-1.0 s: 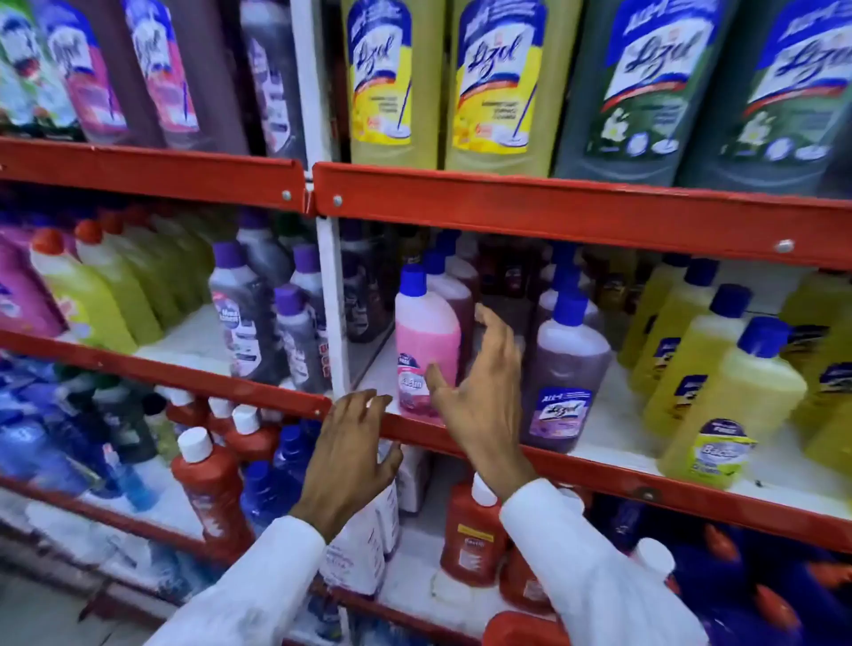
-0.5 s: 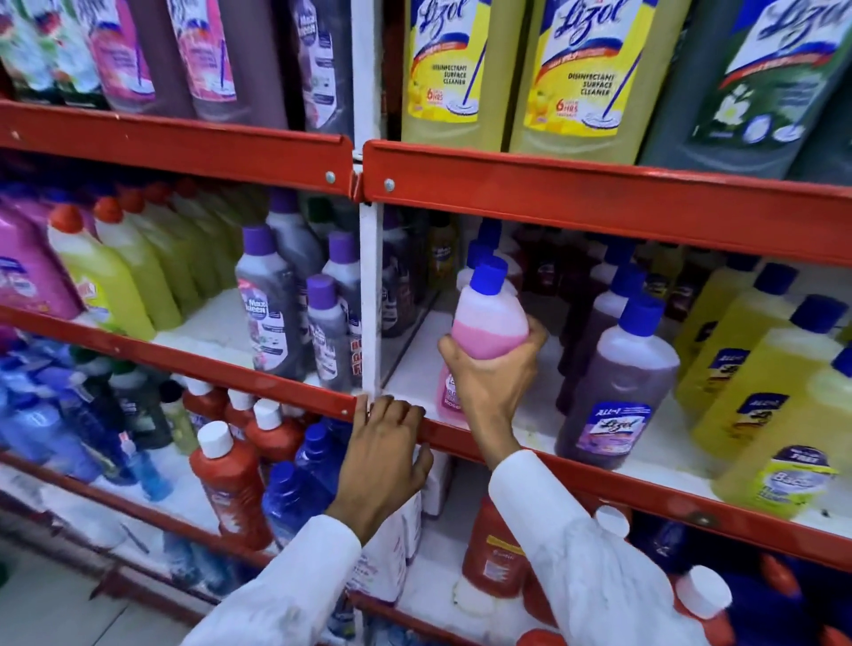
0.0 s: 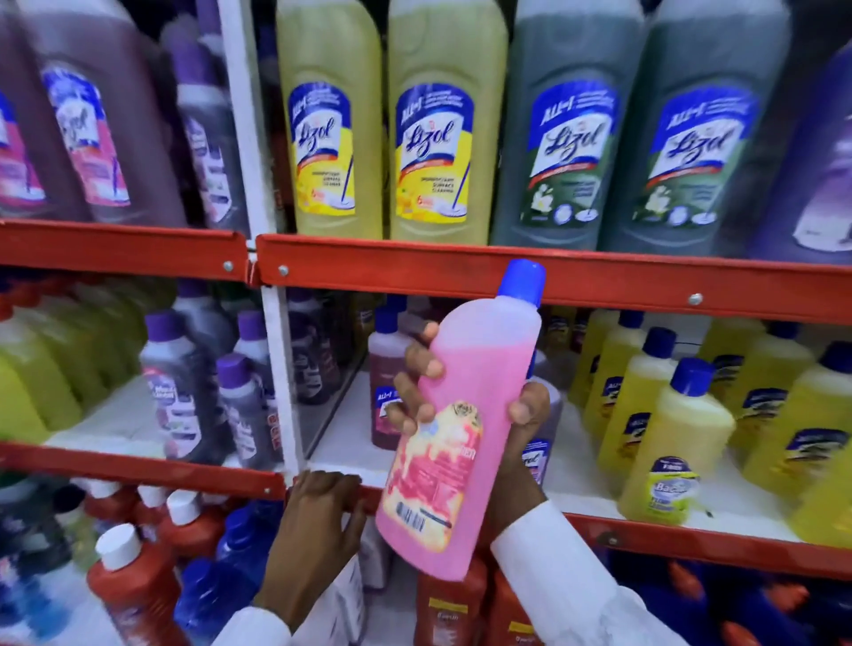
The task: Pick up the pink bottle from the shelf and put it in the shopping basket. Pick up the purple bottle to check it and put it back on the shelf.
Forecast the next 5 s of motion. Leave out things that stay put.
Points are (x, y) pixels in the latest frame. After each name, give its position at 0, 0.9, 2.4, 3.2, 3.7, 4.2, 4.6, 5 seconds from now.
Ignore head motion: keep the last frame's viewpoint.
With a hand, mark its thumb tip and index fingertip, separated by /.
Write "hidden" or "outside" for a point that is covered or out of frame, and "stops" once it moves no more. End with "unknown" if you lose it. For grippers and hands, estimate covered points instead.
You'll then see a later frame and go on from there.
pink cleaner bottle with blue cap: (459, 424) (472, 439) outside hidden hidden hidden hidden hidden
purple Lizol bottle: (541, 426) (541, 426) (541, 426) (518, 420) (573, 451) (587, 422) (534, 425) (529, 426)
left hand: (363, 515)/(355, 516) (406, 561)/(393, 481) outside (453, 519)/(438, 503) (459, 517)/(442, 516) (458, 513)/(443, 516) stops
right hand: (488, 400)/(414, 329) (429, 450)/(489, 376) outside (475, 435)/(542, 411) (604, 428)/(528, 377) (573, 391)/(597, 372) (494, 402)/(568, 390) (486, 410)/(560, 396)

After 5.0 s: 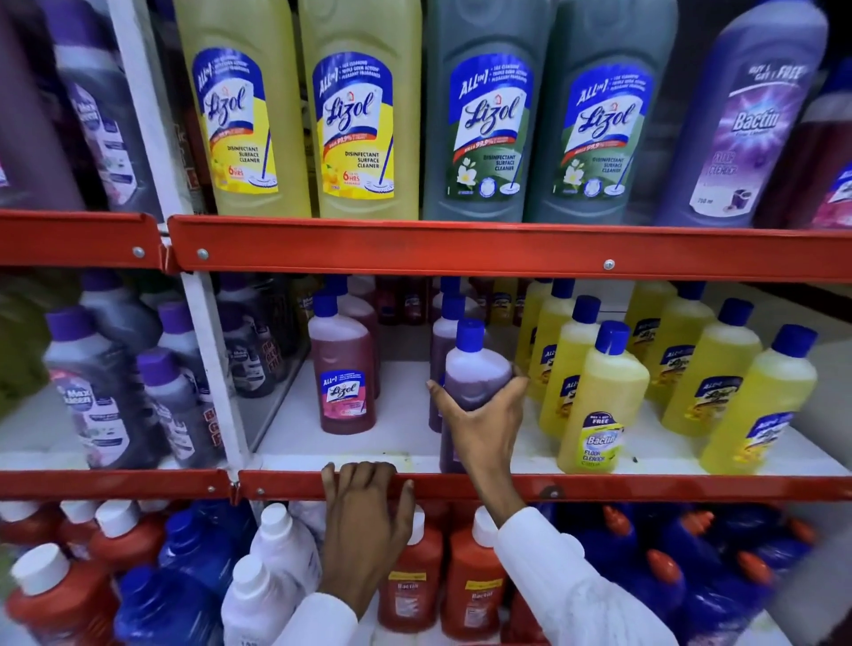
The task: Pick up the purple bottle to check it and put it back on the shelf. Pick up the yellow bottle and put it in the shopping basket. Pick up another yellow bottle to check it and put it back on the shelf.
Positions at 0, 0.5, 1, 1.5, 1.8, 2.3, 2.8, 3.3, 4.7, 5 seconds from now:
yellow Bactin floor cleaner bottle: (603, 402) (603, 402) (615, 396) (756, 416) (705, 386) (731, 466) outside outside hidden hidden
yellow Lizol bottle: (760, 404) (760, 404) (760, 404) (760, 404) (760, 404) (760, 404) (760, 404) (760, 404) outside outside
left hand: (406, 484)/(395, 485) (481, 498)/(473, 474) (558, 509)/(549, 476) (553, 512)/(548, 478) (552, 513)/(549, 477) (655, 568)/(622, 477) outside outside (662, 507)/(635, 472) (663, 509)/(634, 475)
right hand: (430, 384)/(499, 364) (578, 432)/(609, 420) (575, 409)/(623, 388) (771, 409)/(659, 359) (663, 382)/(696, 358) (687, 467)/(721, 422) outside outside outside/(831, 349) outside

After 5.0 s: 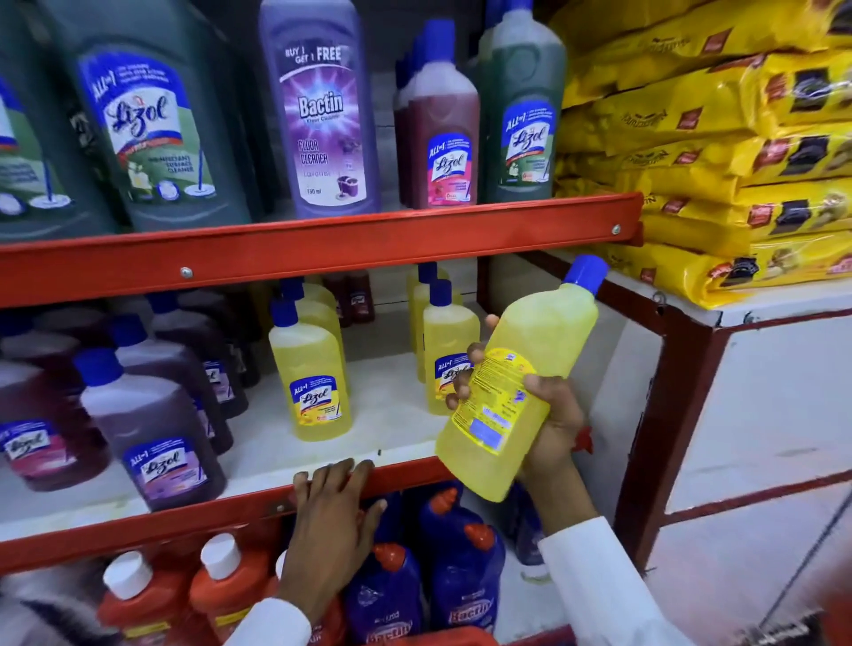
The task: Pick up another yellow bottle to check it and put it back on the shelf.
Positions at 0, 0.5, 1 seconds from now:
yellow Lizol bottle: (519, 382) (487, 365) (466, 377)
right hand: (514, 373)/(473, 331) (444, 368)/(512, 340) (423, 383)/(489, 353)

